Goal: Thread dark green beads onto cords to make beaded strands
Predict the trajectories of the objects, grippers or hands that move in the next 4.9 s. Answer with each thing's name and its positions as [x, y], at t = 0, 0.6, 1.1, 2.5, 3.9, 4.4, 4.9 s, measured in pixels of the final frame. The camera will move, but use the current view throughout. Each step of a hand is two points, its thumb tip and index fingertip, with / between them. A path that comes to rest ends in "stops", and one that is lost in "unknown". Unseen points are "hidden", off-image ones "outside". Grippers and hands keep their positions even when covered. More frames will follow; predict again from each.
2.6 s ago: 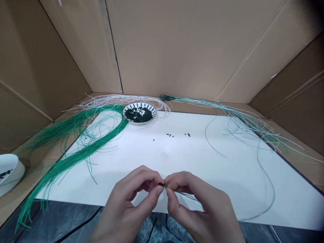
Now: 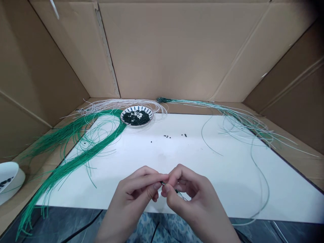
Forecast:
pale green cord: [257, 213] [271, 217] [273, 239] [259, 214] [265, 224] [268, 228] [262, 224]
dark green bead: [163, 183] [164, 185] [149, 197] [154, 177] [159, 190] stops
left hand: [161, 183]/[172, 180] [164, 186]/[177, 178] [152, 163]/[156, 163] [158, 176]/[155, 170] [167, 190]/[161, 186] [166, 190]/[163, 188] [169, 191]/[161, 184]
right hand: [162, 188]/[170, 194] [162, 189]/[172, 191] [171, 166]/[176, 174] [162, 179]/[164, 188] [166, 197]/[168, 204] [164, 198]/[171, 204] [162, 194]/[173, 203]

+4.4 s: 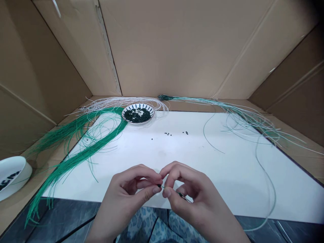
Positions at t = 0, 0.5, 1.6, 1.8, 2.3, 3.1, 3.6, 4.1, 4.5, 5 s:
pale green cord: [264, 223] [258, 219] [269, 229] [272, 231] [274, 235] [277, 237] [279, 235] [282, 242] [282, 242] [280, 239]
left hand: [164, 185]/[160, 183] [167, 186]/[158, 179] [166, 184]/[166, 179] [165, 184]/[165, 179] [167, 186]/[168, 179] [167, 186]/[166, 181] [168, 187]/[166, 182] [166, 187]/[166, 182] [166, 186]/[167, 184] [169, 189]/[169, 185]
right hand: [162, 193]/[168, 198] [159, 188]/[170, 197] [162, 186]/[171, 193] [162, 188]/[171, 194] [169, 194]/[173, 198] [169, 196]/[174, 199] [171, 196]/[176, 199] [166, 196]/[173, 199] [168, 195]/[174, 198] [164, 192]/[173, 197]

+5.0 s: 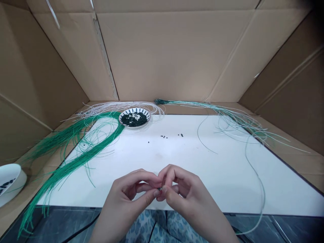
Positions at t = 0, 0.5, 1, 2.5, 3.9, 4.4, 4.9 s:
pale green cord: [257, 225] [261, 225] [259, 220] [164, 188] [241, 208] [248, 212] [252, 214]
dark green bead: [159, 189] [159, 188] [159, 182] [160, 183] hidden hidden hidden
dark green bead: hidden hidden hidden hidden [155, 177] [157, 184] [158, 188]
left hand: [164, 188]/[163, 184] [163, 187]/[162, 182] [161, 183]/[156, 173] [154, 181]/[150, 173] [158, 175]/[149, 164] [162, 182]/[147, 167] [163, 185]/[150, 174]
right hand: [159, 191]/[168, 195] [155, 190]/[166, 198] [158, 182]/[162, 193] [133, 121]/[134, 118] [157, 180]/[161, 188] [158, 188]/[161, 196] [159, 188]/[163, 198]

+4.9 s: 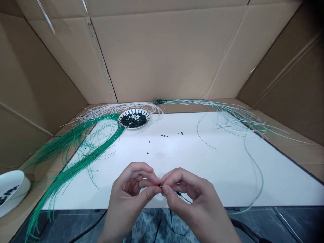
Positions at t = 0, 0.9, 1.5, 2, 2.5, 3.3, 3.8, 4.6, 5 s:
pale green cord: [252, 205] [257, 211] [260, 213] [268, 212] [264, 210] [264, 213] [263, 215] [267, 218] [268, 220]
left hand: [165, 183]/[151, 172] [164, 184]/[154, 173] [166, 184]/[156, 174] [165, 183]/[157, 174] [160, 180]/[152, 171] [163, 184]/[155, 174] [164, 185]/[154, 175] [167, 187]/[157, 176] [167, 191]/[157, 176]
right hand: [162, 186]/[166, 196] [163, 186]/[165, 194] [164, 191]/[163, 197] [162, 189]/[165, 193] [161, 187]/[162, 193] [160, 191]/[163, 195] [163, 193]/[163, 198] stops

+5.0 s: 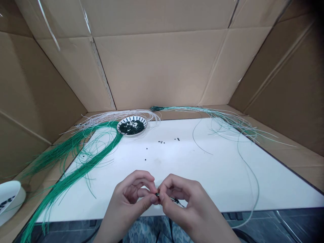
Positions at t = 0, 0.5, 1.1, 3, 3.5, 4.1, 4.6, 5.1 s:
pale green cord: [250, 217] [250, 218] [251, 220] hidden [229, 199] [237, 217] [236, 220] [232, 217]
dark green bead: [157, 195] [158, 195] [158, 196] hidden [147, 196] [153, 194] [153, 191] [153, 188]

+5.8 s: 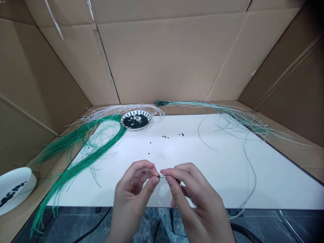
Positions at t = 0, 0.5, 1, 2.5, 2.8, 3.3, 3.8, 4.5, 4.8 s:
pale green cord: [241, 212] [248, 209] [251, 213] [262, 217] [284, 216] [273, 213] [271, 215] [275, 218] [284, 224]
left hand: [159, 173]/[154, 169] [164, 173]/[154, 169] [161, 175]/[153, 170] [164, 187]/[172, 189] [175, 185]/[175, 184] [177, 183]/[172, 192] [168, 187]/[170, 195] [174, 192]/[174, 200] [178, 196]/[178, 203]
right hand: [167, 177]/[156, 174] [170, 181]/[163, 181] [172, 183]/[162, 184] [174, 187]/[172, 197] [183, 184]/[181, 195] [176, 189]/[176, 196] [171, 192]/[173, 201] [175, 197]/[179, 205] [184, 199]/[190, 208]

